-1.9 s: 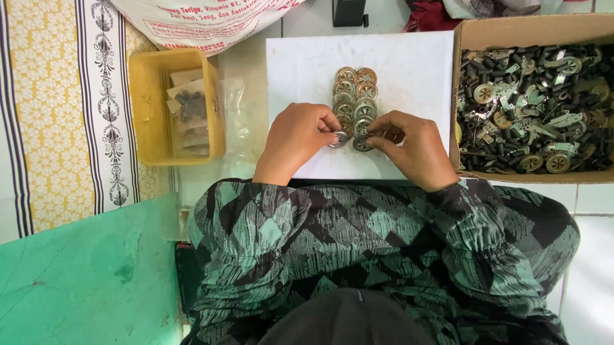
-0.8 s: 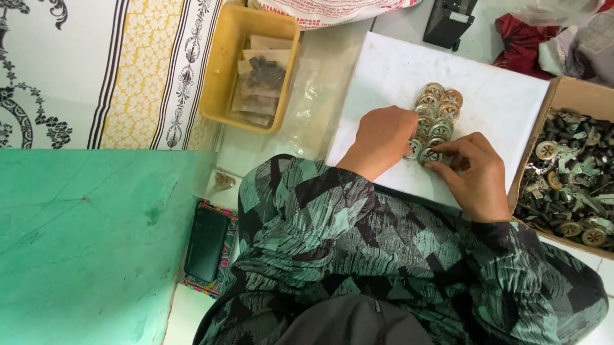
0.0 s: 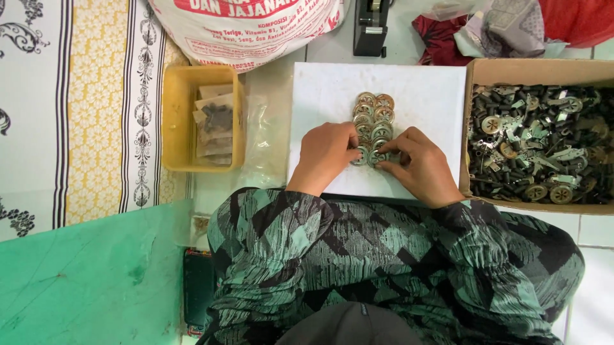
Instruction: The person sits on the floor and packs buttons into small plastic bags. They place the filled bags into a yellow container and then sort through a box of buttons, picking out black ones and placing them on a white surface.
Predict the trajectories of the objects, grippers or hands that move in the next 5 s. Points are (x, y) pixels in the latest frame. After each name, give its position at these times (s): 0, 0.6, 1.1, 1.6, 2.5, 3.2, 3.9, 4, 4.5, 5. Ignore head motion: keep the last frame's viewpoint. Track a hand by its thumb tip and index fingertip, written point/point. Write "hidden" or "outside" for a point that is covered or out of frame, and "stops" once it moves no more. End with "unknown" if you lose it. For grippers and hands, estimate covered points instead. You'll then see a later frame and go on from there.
small clear plastic bag: (266, 134) (266, 134) (266, 134) (266, 134) (281, 146) (271, 142) (265, 117) (283, 136) (337, 200) (364, 169)
left hand: (357, 153)/(354, 146) (359, 152)/(354, 144) (350, 128)/(350, 120) (191, 107)/(172, 91) (200, 95)/(189, 81) (211, 103)/(195, 86) (209, 100)/(212, 86) (240, 111)/(241, 102) (301, 163)/(307, 159) (279, 140)/(284, 136)
right hand: (380, 163)/(384, 151) (379, 165)/(384, 151) (381, 160)/(384, 155) (298, 142)/(297, 135) (265, 112)/(263, 110) (258, 121)/(242, 92) (295, 81)/(296, 82) (309, 106)/(313, 106) (354, 250)/(362, 243) (447, 179)/(447, 177)

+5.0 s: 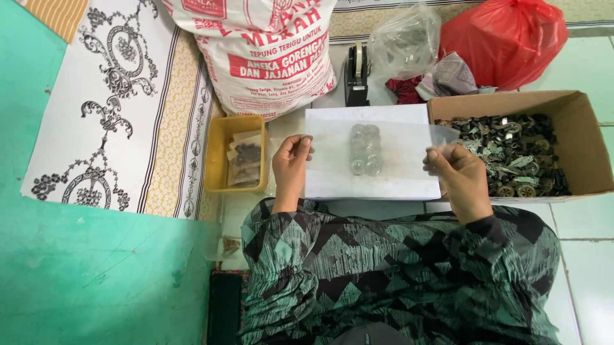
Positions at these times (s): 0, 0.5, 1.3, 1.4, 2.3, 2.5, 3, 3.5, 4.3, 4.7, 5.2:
small clear plastic bag: (369, 158) (336, 153) (332, 143) (331, 139) (333, 132) (331, 137) (327, 135) (324, 136) (324, 132) (330, 134) (331, 134)
round silver metal button: (358, 167) (358, 167) (358, 167) (358, 167) (370, 122) hidden hidden hidden hidden hidden hidden
round silver metal button: (373, 168) (373, 168) (376, 168) (369, 169) (370, 122) (350, 126) (332, 145) (316, 163) stops
small stack of metal buttons: hidden hidden (363, 144) (363, 144) (363, 144) (363, 144) (363, 144) (374, 155) (374, 155) (359, 165) (355, 167)
left hand: (308, 139)/(310, 139) (345, 153)/(332, 124) (318, 127)/(316, 123) (315, 125)/(315, 122) (325, 133)/(321, 128) (329, 136)/(325, 131) (324, 132)/(321, 129) (312, 133)/(311, 130) (308, 127)/(313, 122) (320, 134)/(318, 132) (325, 138)/(319, 133)
right hand: (428, 154)/(429, 155) (344, 143)/(345, 140) (372, 173)/(375, 160) (366, 173)/(366, 160) (372, 123)/(378, 114) (342, 119)/(343, 119) (348, 112)/(345, 112) (376, 163)/(376, 147) (382, 156)/(380, 147) (362, 170)/(361, 157) (360, 174)/(359, 158)

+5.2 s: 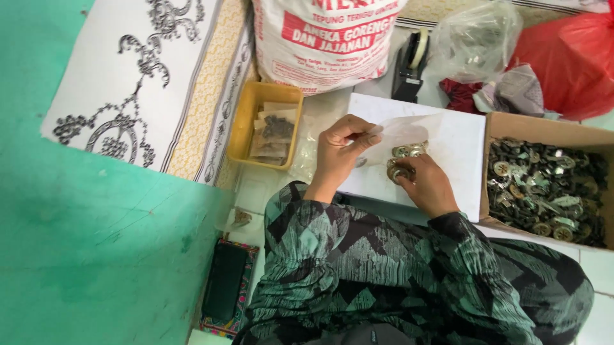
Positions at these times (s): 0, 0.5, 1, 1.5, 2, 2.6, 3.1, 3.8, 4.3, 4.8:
round silver metal button: (360, 162) hidden hidden hidden (367, 159) (387, 161) hidden hidden hidden hidden
small stack of metal buttons: (397, 172) (395, 176) (396, 174) (429, 154) (420, 128) (398, 154) hidden hidden hidden hidden
small stack of metal buttons: hidden hidden hidden (420, 166) (420, 166) (425, 166) (407, 170) (475, 138) (441, 124) (438, 128)
right hand: (398, 178)/(400, 161) (397, 183)/(399, 164) (398, 182)/(394, 162) (432, 157)/(438, 146) (419, 123)/(415, 115) (425, 169)/(436, 158) (410, 176)/(411, 161) (480, 142)/(497, 131) (451, 119)/(449, 117) (456, 118)/(449, 121)

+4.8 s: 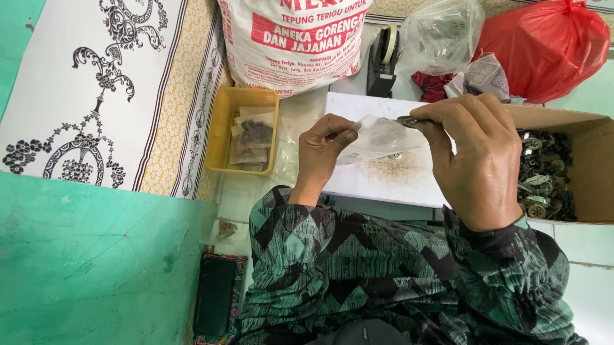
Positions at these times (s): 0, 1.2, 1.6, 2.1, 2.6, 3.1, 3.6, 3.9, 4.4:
small clear plastic bag: (376, 139) (379, 144) (370, 146) (359, 137) (376, 138) (379, 139) (385, 136) (384, 144) (383, 143)
small stack of metal buttons: (411, 122) (414, 131) (396, 142) (350, 154) (367, 164) (369, 165) stops
left hand: (356, 133)/(357, 126) (359, 135)/(363, 129) (359, 136)/(361, 129) (347, 125)/(348, 120) (360, 129)/(361, 109) (370, 139)/(372, 128) (363, 128)/(363, 125) (365, 132)/(361, 130) (362, 130)/(360, 129)
right hand: (427, 111)/(420, 114) (416, 122)/(416, 124) (409, 129)/(400, 133) (369, 145)/(370, 124) (383, 121)/(385, 124) (387, 136)/(388, 133) (418, 127)/(415, 116) (399, 154)/(410, 148) (389, 154)/(399, 156)

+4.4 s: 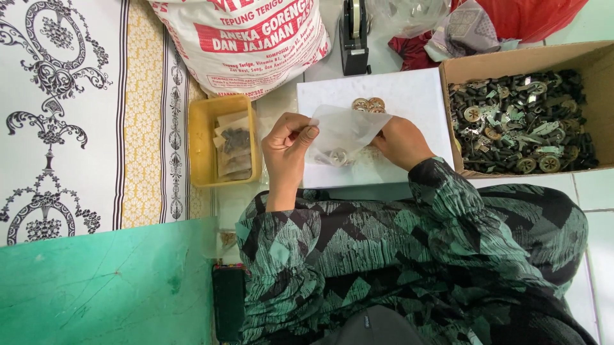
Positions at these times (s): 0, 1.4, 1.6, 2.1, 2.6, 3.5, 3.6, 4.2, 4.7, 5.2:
small clear plastic bag: (343, 132) (337, 135) (336, 137) (328, 143) (327, 143) (337, 130) (338, 129) (337, 133) (333, 131) (322, 138)
small stack of metal buttons: (338, 156) (324, 161) (322, 163) (314, 166) hidden hidden hidden hidden hidden hidden
round metal button: (377, 137) (370, 121) (362, 122) (340, 127) hidden hidden hidden hidden hidden hidden
round metal button: hidden hidden hidden hidden hidden (379, 130) (378, 128) (384, 111) (393, 86) (336, 117)
right hand: (368, 137)/(379, 136) (377, 117)/(366, 110) (371, 118)/(362, 110) (352, 126)/(346, 111) (352, 121)/(346, 117) (380, 133)/(388, 123) (376, 136)/(382, 127) (353, 128)/(360, 110) (393, 89)/(401, 78) (340, 112)/(340, 109)

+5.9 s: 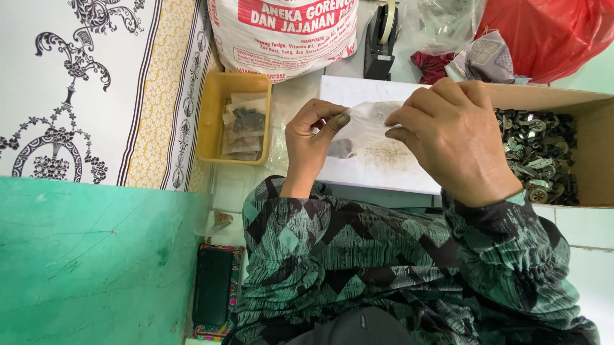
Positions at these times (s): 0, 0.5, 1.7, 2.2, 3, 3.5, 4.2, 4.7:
small clear plastic bag: (365, 129) (371, 124) (381, 127) (378, 123) (364, 132) (371, 123) stops
right hand: (389, 127)/(394, 122) (387, 109)/(399, 112) (394, 122)/(392, 108) (401, 126)/(398, 112) (392, 105)/(391, 105) (383, 146)/(393, 115) (404, 122)/(411, 108) (390, 117)/(397, 119)

